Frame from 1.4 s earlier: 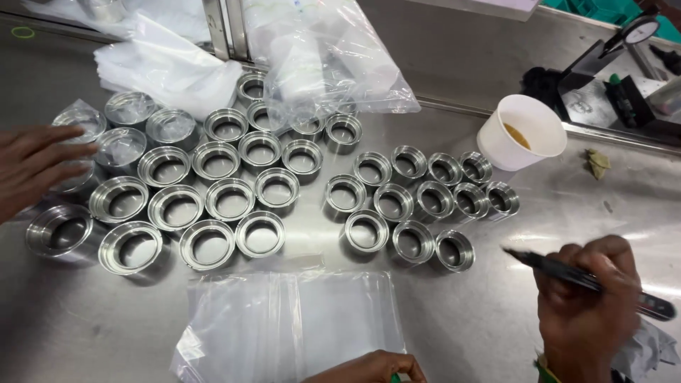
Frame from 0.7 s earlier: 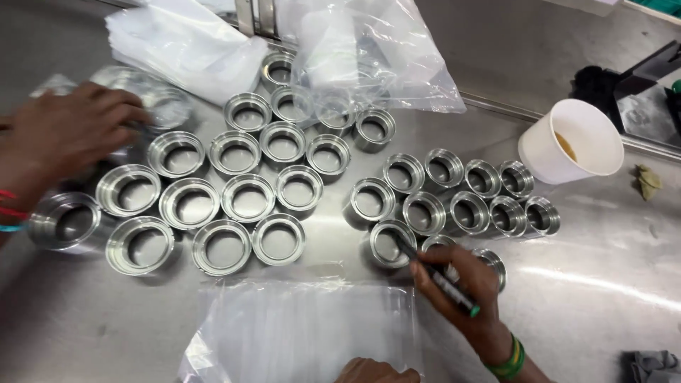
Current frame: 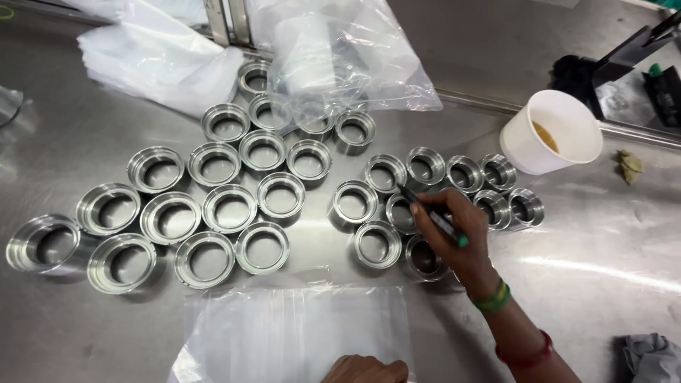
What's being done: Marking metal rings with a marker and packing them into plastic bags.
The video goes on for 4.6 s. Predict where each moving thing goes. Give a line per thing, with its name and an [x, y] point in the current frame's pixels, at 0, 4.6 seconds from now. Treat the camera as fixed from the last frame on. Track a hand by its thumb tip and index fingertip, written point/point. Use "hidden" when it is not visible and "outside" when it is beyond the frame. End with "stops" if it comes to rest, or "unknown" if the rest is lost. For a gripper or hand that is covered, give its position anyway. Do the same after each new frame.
black marker with green end: [434, 217] [576, 293]
right hand: [413, 213]/[422, 204] [522, 279]/[526, 267]

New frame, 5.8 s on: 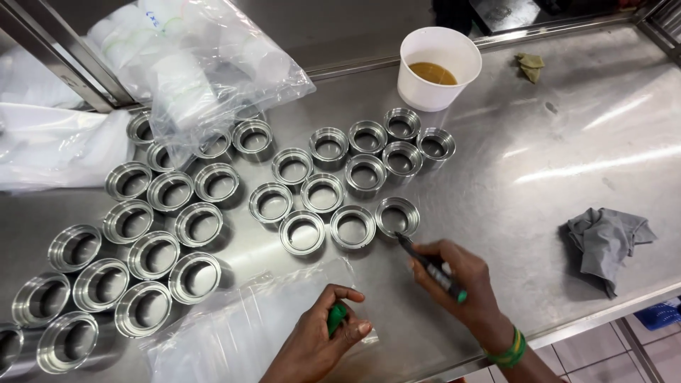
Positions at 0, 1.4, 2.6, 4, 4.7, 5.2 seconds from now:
black marker with green end: [432, 268] [467, 262] [494, 199] stops
green marker cap: [336, 317] [411, 253] [516, 178] stops
shiny steel ring: [397, 218] [397, 218] [393, 305] [362, 285] [231, 283] [251, 260]
small clear plastic bag: hidden hidden [317, 310] [365, 285] [232, 282] [251, 260]
left hand: [367, 320]/[361, 307] [387, 310]/[371, 270] [353, 313]/[346, 321] [377, 307]/[351, 277] [349, 334]/[337, 310] [350, 328]/[332, 324]
right hand: [415, 264]/[417, 248] [452, 250]/[445, 248] [411, 334]/[386, 268] [379, 323]/[377, 296] [231, 281]/[233, 248] [329, 257]/[333, 200]

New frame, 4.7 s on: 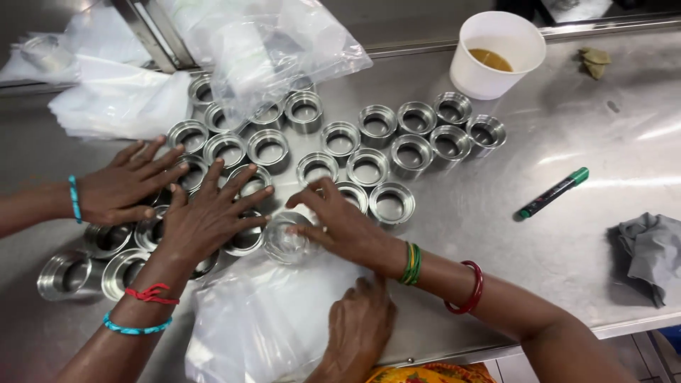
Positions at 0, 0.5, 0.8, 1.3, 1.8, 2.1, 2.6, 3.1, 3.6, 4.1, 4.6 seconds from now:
shiny steel ring: [289, 236] [263, 236] stops
shiny steel ring: [392, 203] [395, 199] [408, 248] [386, 258] [382, 248] [383, 235] [355, 241] [260, 190] stops
shiny steel ring: [349, 199] [349, 199] [349, 199] [349, 199] [349, 199] [349, 199] [349, 199] [336, 201] [430, 225] [398, 254] [384, 246]
small clear plastic bag: [289, 236] [263, 236] stops
small clear plastic bag: hidden [372, 262] [367, 262] [397, 248] [410, 245] [391, 231] [354, 240] [260, 190] stops
small clear plastic bag: hidden hidden hidden hidden hidden hidden hidden [326, 279] [351, 275] [384, 256] [400, 254]
left hand: [388, 303]/[378, 279] [390, 297]/[373, 291] [370, 280]/[368, 287] [361, 254]/[357, 262] [371, 276]/[358, 246] [384, 251]/[359, 227] [396, 322]/[382, 283] [355, 300]/[353, 301] [374, 275]/[369, 282] [377, 252]/[368, 259] [375, 264]/[363, 233]
right hand: [290, 234]/[292, 205] [377, 227]/[386, 172] [404, 273]/[375, 223] [378, 298]/[365, 239] [394, 265]/[397, 267] [397, 281]/[382, 246] [343, 246]/[344, 241] [319, 229]/[321, 211] [412, 254]/[416, 205] [387, 279]/[384, 227] [413, 263]/[404, 262]

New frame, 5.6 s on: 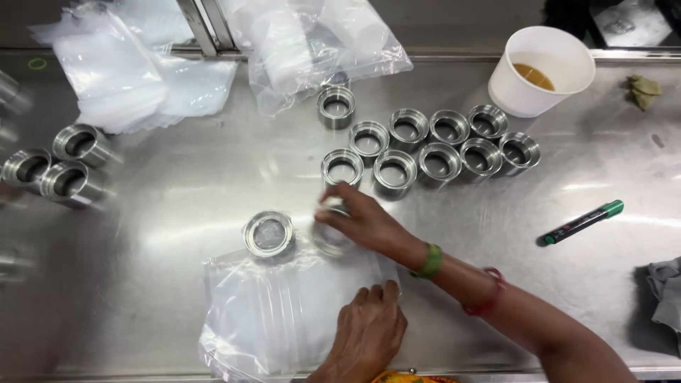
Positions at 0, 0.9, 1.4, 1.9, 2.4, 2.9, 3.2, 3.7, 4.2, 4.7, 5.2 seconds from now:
shiny steel ring: [333, 226] [288, 195] stops
shiny steel ring: [342, 168] [409, 238] [385, 274] [404, 255] [383, 251] [402, 249] [343, 211] [339, 194] stops
shiny steel ring: [394, 171] [394, 171] [394, 171] [394, 171] [394, 171] [394, 171] [394, 171] [430, 240] [396, 281] [403, 274] [382, 259]
small clear plastic bag: [333, 226] [288, 195] stops
small clear plastic bag: hidden [363, 283] [368, 295] [401, 257] [389, 257] [402, 249] [343, 211] [339, 194] stops
small clear plastic bag: hidden hidden hidden hidden hidden hidden hidden [353, 284] [372, 302] [403, 276] [387, 264]
left hand: [397, 317]/[391, 297] [371, 279]/[367, 284] [357, 271]/[357, 279] [407, 266]/[393, 254] [385, 262]/[367, 246] [410, 323]/[400, 268] [372, 303]/[359, 265] [382, 292]/[369, 295] [366, 277]/[363, 286] [395, 271]/[394, 275] [373, 278]/[361, 258]
right hand: [316, 219]/[321, 205] [386, 262]/[386, 219] [376, 268]/[386, 247] [385, 272]/[391, 240] [408, 273]/[387, 263] [394, 227]/[404, 204] [340, 194]/[346, 179] [408, 273]/[399, 226] [382, 283]/[386, 236] [378, 296]/[380, 258] [396, 285]/[391, 283]

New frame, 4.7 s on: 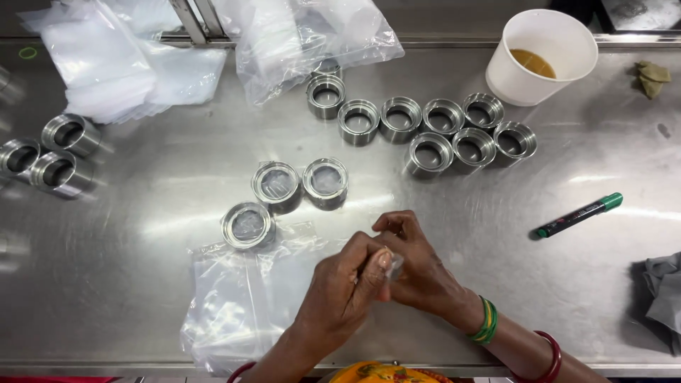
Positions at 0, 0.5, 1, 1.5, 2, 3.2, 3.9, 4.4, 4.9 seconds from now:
shiny steel ring: [389, 263] [372, 247] [398, 236] [326, 195] [332, 186] stops
shiny steel ring: [430, 153] [430, 153] [430, 153] [430, 153] [431, 214] [346, 258] [374, 242] [407, 204] [377, 179]
small clear plastic bag: [389, 265] [378, 253] [398, 239] [326, 195] [332, 186] stops
small clear plastic bag: hidden hidden hidden [315, 272] [339, 267] [372, 252] [374, 245] [408, 204] [377, 179]
left hand: [381, 260]/[381, 264] [364, 268]/[352, 248] [393, 314]/[369, 270] [344, 291]/[340, 289] [369, 281]/[367, 280] [361, 280]/[338, 223] [376, 269]/[359, 258] [326, 304]/[311, 283] [309, 304]/[295, 279]
right hand: [366, 286]/[368, 247] [386, 275]/[381, 273] [390, 237]/[400, 207] [332, 175]/[343, 153] [401, 241]/[406, 193] [375, 268]/[382, 253] [363, 288]/[373, 238] [400, 175]/[408, 170] [448, 148]/[477, 113]

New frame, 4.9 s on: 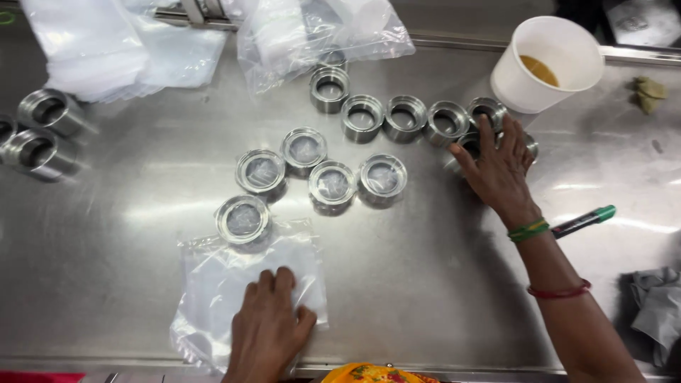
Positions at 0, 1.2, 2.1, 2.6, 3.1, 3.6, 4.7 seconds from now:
shiny steel ring: [473, 151] [418, 233] [383, 284] [380, 275] [375, 262] [395, 260] [348, 235]
small clear plastic bag: [282, 271] [316, 284] [347, 296] [377, 276] [387, 279] [395, 260] [348, 235]
small clear plastic bag: hidden hidden [262, 292] [262, 292] [262, 292] [262, 292] [340, 295]
left hand: [305, 306]/[291, 279] [340, 339]/[336, 310] [349, 294]/[349, 305] [380, 277]/[374, 291] [365, 278]/[360, 257] [409, 311]/[382, 274] [360, 323]/[349, 320]
right hand: [451, 153]/[480, 120] [397, 274]/[393, 210] [371, 307]/[368, 252] [357, 297]/[357, 251] [398, 288]/[392, 289] [379, 290]/[393, 241] [494, 167]/[553, 136]

